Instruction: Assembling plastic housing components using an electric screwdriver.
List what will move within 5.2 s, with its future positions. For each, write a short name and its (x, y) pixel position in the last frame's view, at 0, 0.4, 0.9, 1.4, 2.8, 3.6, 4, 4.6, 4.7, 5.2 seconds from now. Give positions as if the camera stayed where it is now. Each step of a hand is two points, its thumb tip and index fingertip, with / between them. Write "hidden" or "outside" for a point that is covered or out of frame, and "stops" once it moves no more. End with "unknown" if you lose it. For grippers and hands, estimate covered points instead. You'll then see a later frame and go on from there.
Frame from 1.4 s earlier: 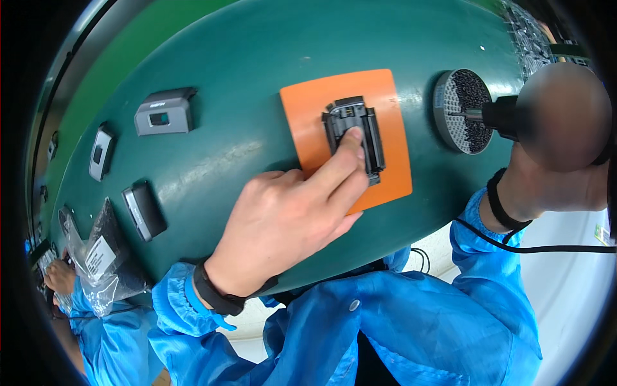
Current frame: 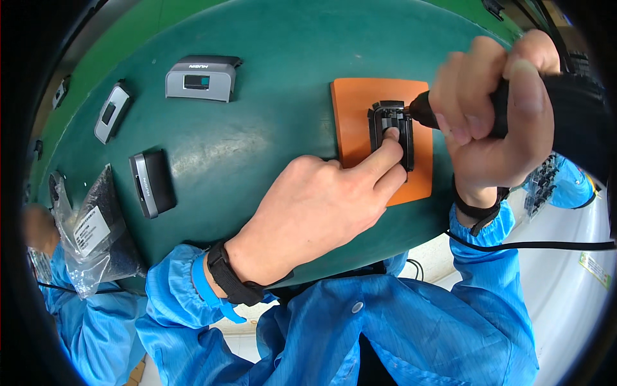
black electric screwdriver: (521, 111) (569, 146) (555, 128) (553, 122) (514, 122) (567, 154) (555, 137) (562, 144) (559, 155) (518, 192)
left hand: (360, 206)/(377, 167) (357, 212)/(376, 162) (361, 209)/(371, 163) (351, 215)/(373, 161) (359, 209)/(375, 170) (354, 215)/(375, 161) (349, 214)/(374, 157) (351, 214)/(372, 161) (354, 211)/(375, 160) (360, 212)/(384, 161)
right hand: (537, 81)/(508, 72) (595, 139)/(584, 120) (577, 100)/(563, 95) (566, 107)/(551, 100) (546, 94)/(517, 77) (589, 150)/(577, 130) (573, 128)/(560, 111) (575, 128)/(562, 123) (596, 157)/(584, 150) (584, 184)/(562, 181)

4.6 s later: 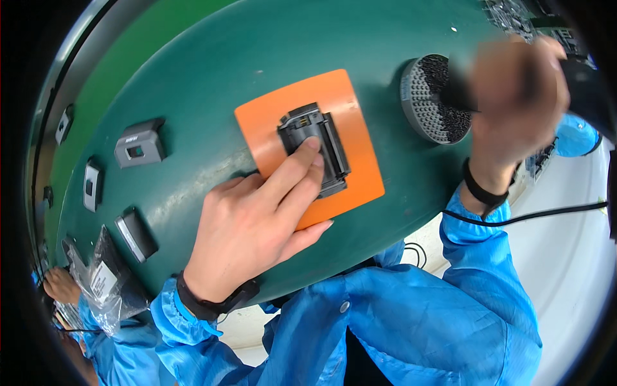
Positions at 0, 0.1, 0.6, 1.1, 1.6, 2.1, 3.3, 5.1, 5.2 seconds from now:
black electric screwdriver: (540, 89) (539, 105) (447, 193) (428, 166) (459, 179) (457, 179) (446, 222) (541, 124) (540, 133)
left hand: (307, 224)/(308, 169) (309, 220)/(312, 166) (316, 220)/(319, 166) (316, 217)/(317, 165) (328, 192)/(313, 170) (324, 186)/(316, 166) (323, 199)/(314, 168) (313, 207)/(301, 171) (314, 205)/(303, 168)
right hand: (554, 63)/(533, 60) (593, 99)/(573, 91) (579, 162)/(508, 185) (537, 122)/(452, 124) (580, 174)/(553, 164) (587, 180)/(561, 172) (541, 240)/(487, 186) (574, 105)/(556, 93) (590, 121)/(574, 106)

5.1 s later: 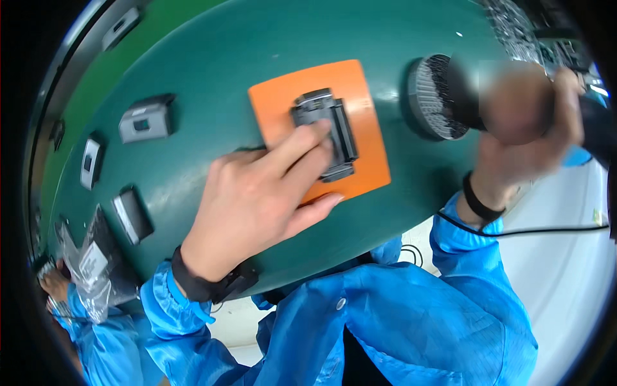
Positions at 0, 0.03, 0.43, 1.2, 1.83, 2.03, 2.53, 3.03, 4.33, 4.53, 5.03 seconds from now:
black electric screwdriver: (540, 114) (540, 122) (448, 178) (394, 169) (433, 205) (574, 211) (550, 223) (523, 237) (539, 209) (534, 205) (550, 172)
black and grey plastic housing: (325, 134) (325, 134) (325, 134) (325, 134) (325, 134) (332, 137) (326, 52) outside outside outside hidden
black and grey plastic housing: (121, 28) (121, 28) (121, 28) (121, 28) (121, 28) (121, 28) (121, 28) outside (322, 126) (330, 131) (330, 129)
left hand: (315, 195)/(305, 157) (317, 193)/(308, 154) (327, 186)/(316, 149) (330, 184)/(318, 144) (336, 184)/(320, 147) (341, 196)/(332, 129) (291, 40)/outside outside (279, 130)/(299, 118) (284, 131)/(307, 122) (322, 213)/(322, 151)
right hand: (571, 96)/(553, 84) (586, 111)/(570, 96) (582, 174)/(518, 193) (523, 135)/(435, 150) (444, 149)/(384, 155) (611, 201)/(603, 186) (555, 205)/(539, 194) (516, 231)/(500, 208) (535, 189)/(530, 180) (530, 186)/(525, 177) (571, 156)/(562, 149)

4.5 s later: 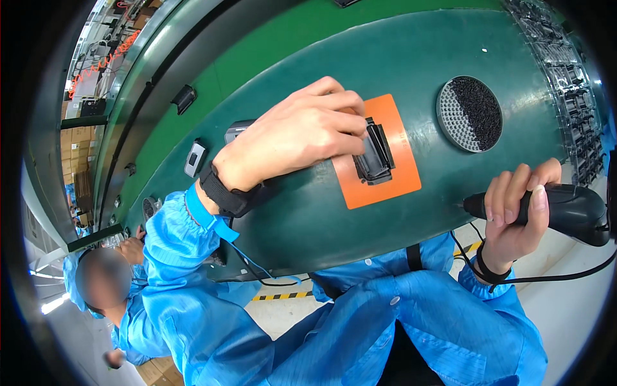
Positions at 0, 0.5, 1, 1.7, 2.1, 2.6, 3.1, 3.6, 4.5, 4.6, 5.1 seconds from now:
black electric screwdriver: (545, 209) (559, 173) (526, 95) (512, 93) (512, 93) (410, 101) (383, 95) (371, 100) (515, 74) (513, 72) (505, 70)
left hand: (341, 150)/(358, 144) (369, 212)/(370, 166) (362, 213)/(365, 165) (360, 214)/(365, 163) (362, 211)/(362, 166) (370, 211)/(373, 170) (371, 212)/(374, 174) (370, 213)/(374, 175) (361, 212)/(369, 165) stops
right hand: (538, 189)/(535, 182) (581, 153)/(567, 146) (539, 73)/(516, 62) (538, 70)/(511, 65) (537, 68)/(511, 68) (455, 40)/(397, 60) (411, 42)/(357, 59) (378, 53)/(347, 75) (537, 46)/(503, 37) (530, 44)/(497, 33) (515, 39)/(491, 48)

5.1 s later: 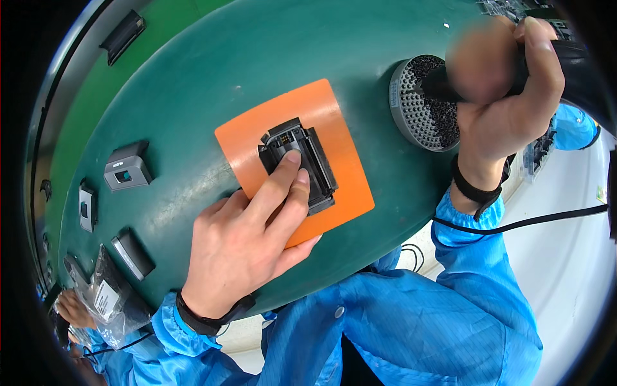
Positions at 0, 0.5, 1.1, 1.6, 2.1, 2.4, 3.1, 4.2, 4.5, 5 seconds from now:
black electric screwdriver: (521, 75) (520, 118) (350, 118) (320, 137) (272, 200) (506, 130) (523, 94) (451, 225) (407, 254) (386, 285)
left hand: (295, 238)/(296, 181) (302, 232)/(299, 178) (307, 232)/(301, 192) (305, 232)/(301, 192) (307, 232)/(301, 194) (304, 235)/(305, 184) (291, 236)/(290, 179) (300, 233)/(302, 180) (299, 232)/(301, 178) (300, 235)/(299, 187)

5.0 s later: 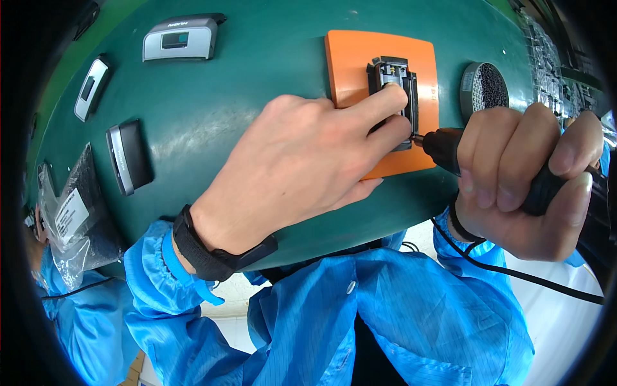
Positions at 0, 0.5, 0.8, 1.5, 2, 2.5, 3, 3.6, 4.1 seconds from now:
black electric screwdriver: (535, 181) (557, 186) (579, 155) (570, 144) (568, 166) (532, 168) (523, 169) (569, 192) (556, 223)
left hand: (350, 183)/(378, 126) (352, 181)/(380, 125) (349, 182)/(375, 119) (355, 187)/(374, 121) (355, 181)/(374, 116) (368, 174)/(381, 115) (372, 176)/(385, 111) (377, 172)/(383, 111) (367, 91)/(367, 27)
right hand: (581, 190)/(561, 167) (599, 219)/(592, 180) unknown

